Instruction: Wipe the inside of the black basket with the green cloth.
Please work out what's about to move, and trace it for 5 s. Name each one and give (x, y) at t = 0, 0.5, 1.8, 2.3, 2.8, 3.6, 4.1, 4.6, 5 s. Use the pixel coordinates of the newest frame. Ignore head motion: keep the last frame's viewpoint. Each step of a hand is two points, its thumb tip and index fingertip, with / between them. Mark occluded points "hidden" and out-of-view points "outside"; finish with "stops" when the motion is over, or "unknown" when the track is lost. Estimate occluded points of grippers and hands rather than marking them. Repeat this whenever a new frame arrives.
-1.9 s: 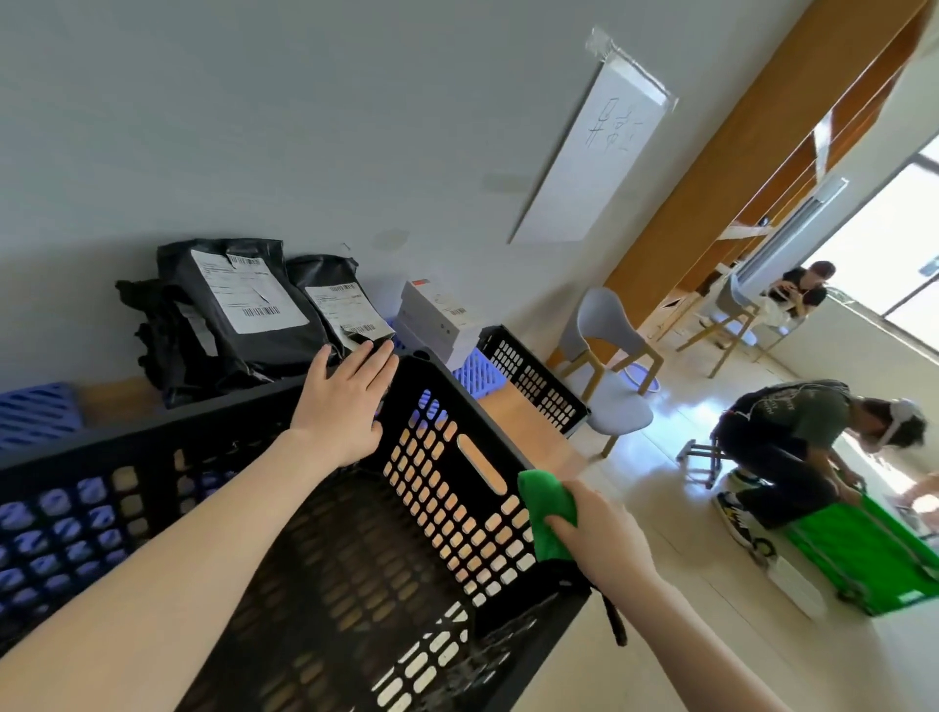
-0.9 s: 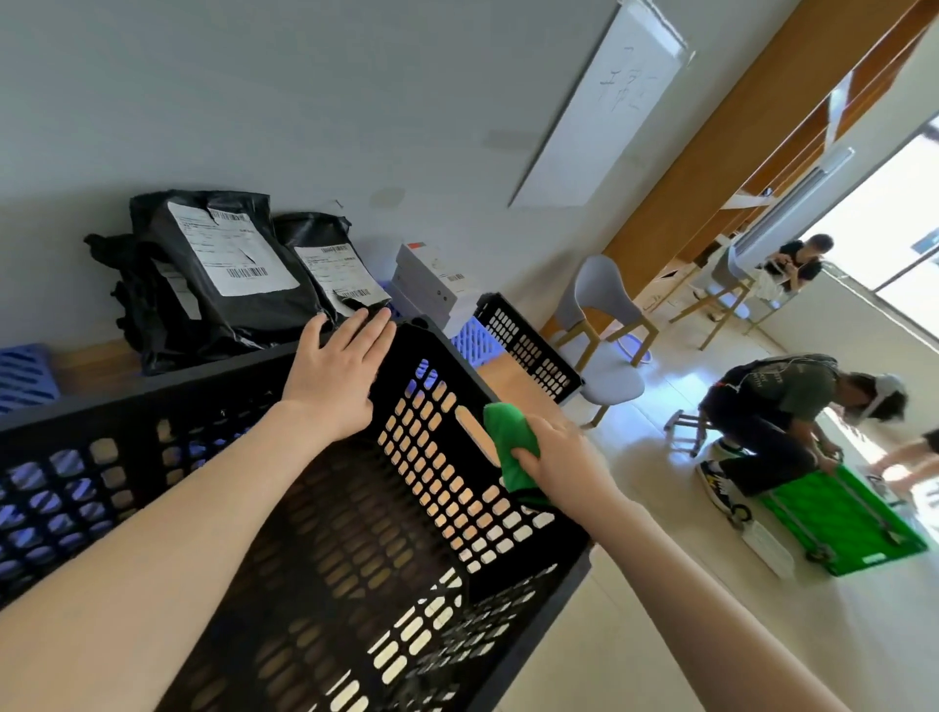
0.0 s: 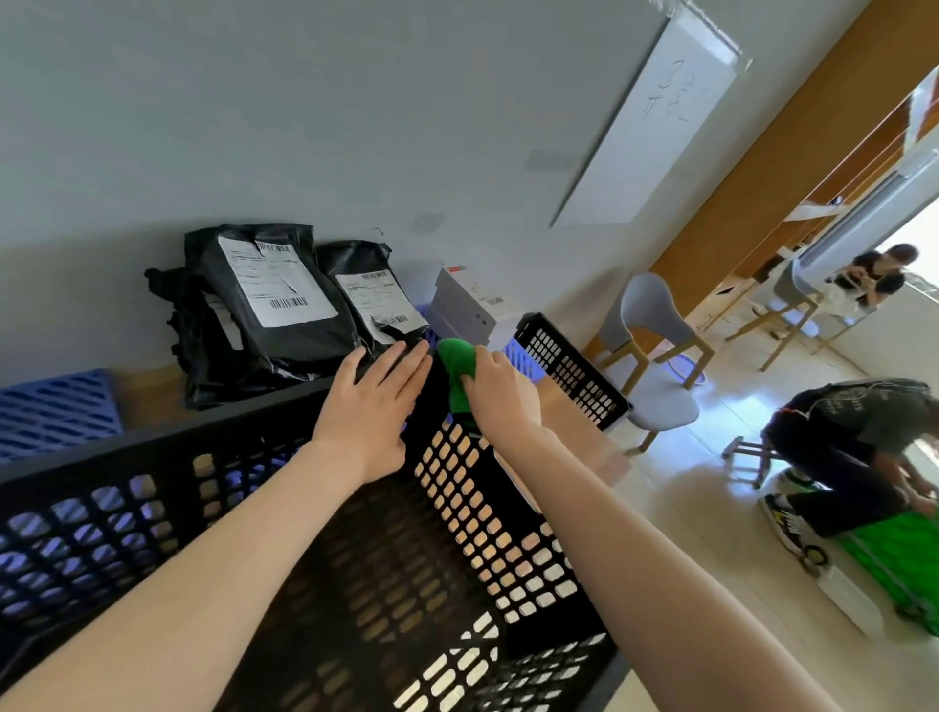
green cloth: (459, 373) (609, 559) (164, 540) (6, 503) outside outside outside outside outside
left hand: (414, 429)/(426, 347) (409, 444)/(427, 350) outside outside unknown
right hand: (466, 369)/(476, 352) (606, 546)/(609, 539) (174, 515)/(98, 450) (22, 493)/outside outside outside outside outside outside

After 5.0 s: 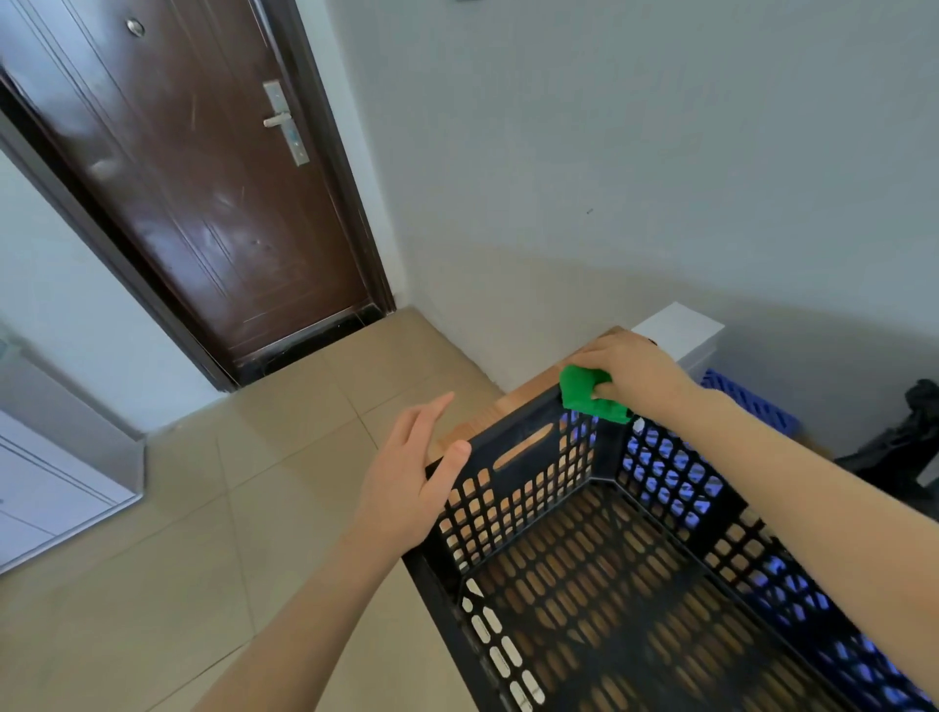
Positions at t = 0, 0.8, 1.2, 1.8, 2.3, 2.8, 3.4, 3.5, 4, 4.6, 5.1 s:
green cloth: (590, 393) (437, 484) (484, 557) (407, 541) (475, 657) outside outside outside outside outside outside
left hand: (462, 438)/(452, 389) (391, 432)/(391, 397) (417, 450)/(422, 423) (413, 482)/(429, 462) (435, 572)/(468, 536) (436, 604)/(465, 536) (431, 613)/(464, 527) (427, 607)/(462, 528) (430, 608)/(464, 527) (422, 594)/(459, 522) outside
right hand: (589, 391)/(566, 359) (435, 500)/(402, 466) (467, 520)/(468, 516) (386, 548)/(438, 520) (463, 680)/(514, 672) outside outside outside outside outside outside

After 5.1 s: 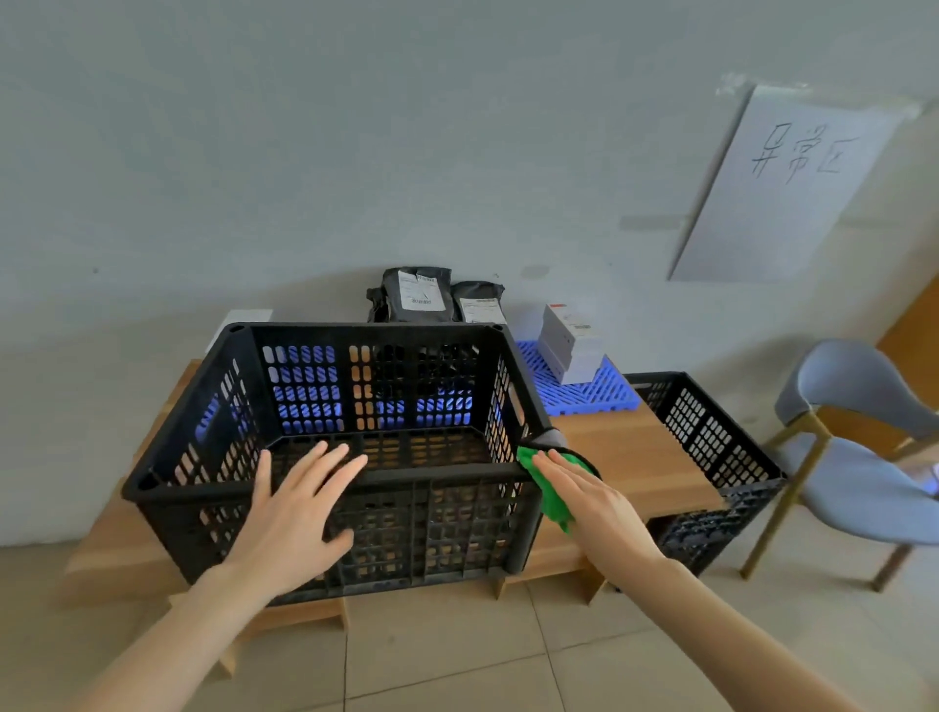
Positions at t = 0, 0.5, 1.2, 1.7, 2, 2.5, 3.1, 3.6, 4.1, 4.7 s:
green cloth: (552, 483) (552, 462) (523, 474) (457, 490) (519, 478) (303, 496) (234, 512) (484, 480) (606, 450) (535, 416)
left hand: (355, 531)/(360, 456) (419, 521)/(435, 449) (268, 543)/(291, 471) (235, 545)/(241, 465) (221, 558)/(238, 473) (212, 549)/(218, 468) (155, 560)/(157, 476) (202, 542)/(156, 468) (429, 519)/(438, 446) (428, 524)/(443, 452)
right hand: (559, 505)/(535, 447) (541, 466)/(560, 422) (531, 511)/(525, 456) (433, 509)/(427, 457) (521, 520)/(511, 456) (299, 530)/(292, 473) (246, 566)/(217, 493) (480, 516)/(479, 457) (609, 454)/(606, 411) (550, 400)/(530, 379)

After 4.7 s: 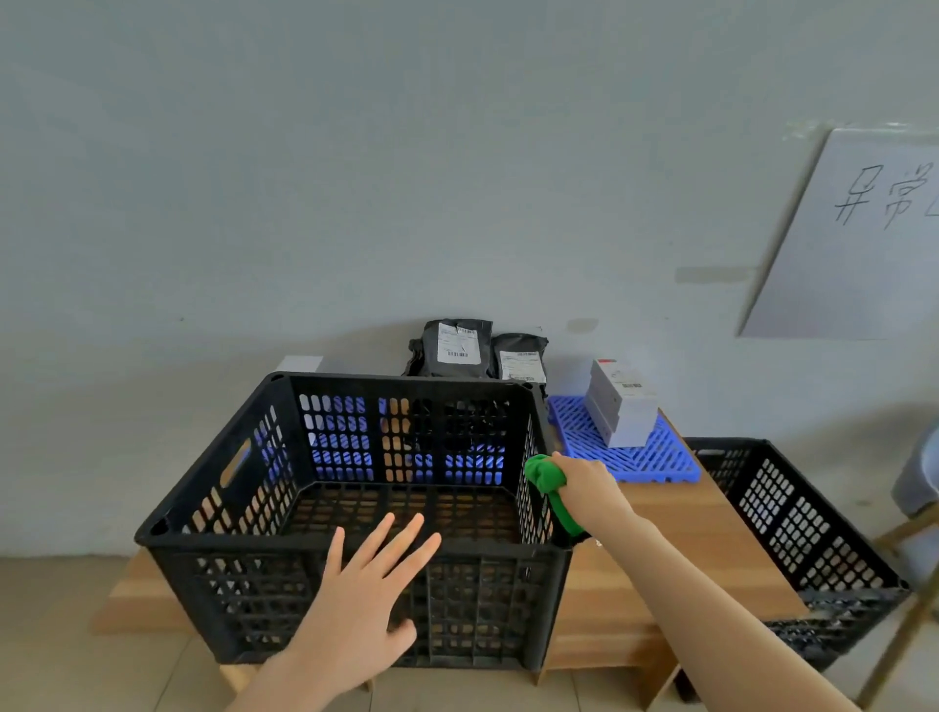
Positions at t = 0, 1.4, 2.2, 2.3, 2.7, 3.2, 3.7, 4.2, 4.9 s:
green cloth: (553, 489) (527, 379) (367, 421) (355, 420) (299, 411) (276, 400) (295, 485) (275, 435) (272, 403)
left hand: (414, 605)/(433, 527) (409, 528)/(426, 492) (262, 422)/(257, 398) (260, 410)/(258, 386) (276, 381)/(285, 366) (264, 380)/(275, 367) (270, 379)/(281, 365) (271, 369)/(283, 364) (263, 372)/(269, 375)
right hand: (569, 472)/(550, 446) (540, 376)/(522, 362) (360, 404)/(377, 396) (349, 402)/(361, 399) (306, 390)/(308, 392) (265, 410)/(274, 392) (299, 485)/(302, 473) (276, 466)/(279, 428) (273, 427)/(281, 395)

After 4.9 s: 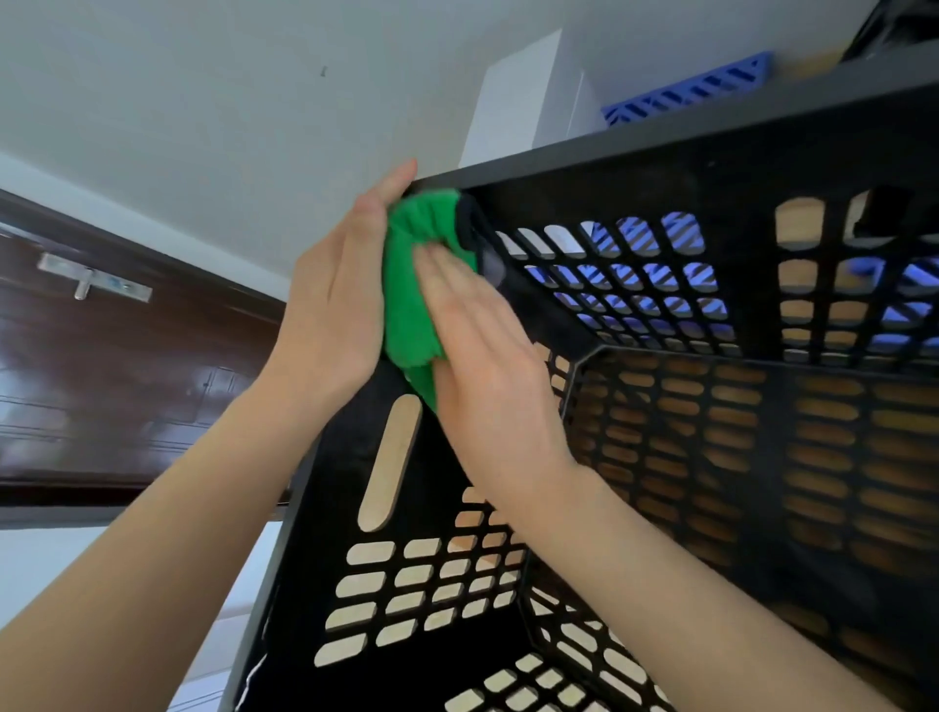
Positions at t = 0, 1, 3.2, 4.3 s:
green cloth: (425, 285) (563, 387) (425, 342) (480, 431)
left hand: (370, 204)/(407, 188) (353, 188)/(413, 150) (274, 486)/(307, 431) (284, 512)/(310, 419)
right hand: (452, 342)/(438, 256) (574, 394)/(576, 346) (454, 405)/(421, 333) (501, 490)/(468, 422)

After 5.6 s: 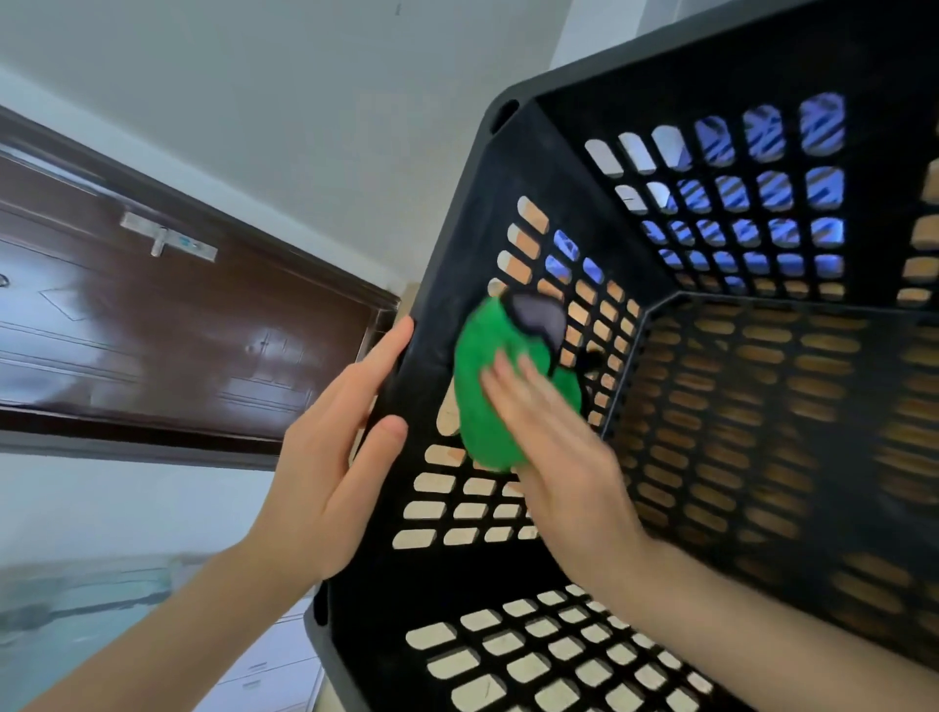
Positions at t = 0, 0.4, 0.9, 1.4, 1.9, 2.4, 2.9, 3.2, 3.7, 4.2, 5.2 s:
green cloth: (509, 379) (566, 262) (590, 295) (617, 372) (527, 364) (474, 408) (548, 445) (466, 478) (452, 519) (561, 538) (553, 566)
right hand: (525, 439)/(493, 362) (573, 327)/(572, 245) (591, 337)/(594, 267) (613, 415)/(618, 356) (553, 432)/(527, 369) (490, 473)/(456, 407) (553, 493)/(542, 415) (496, 519)/(455, 468) (467, 574)/(430, 515) (583, 559)/(536, 529) (537, 572)/(541, 511)

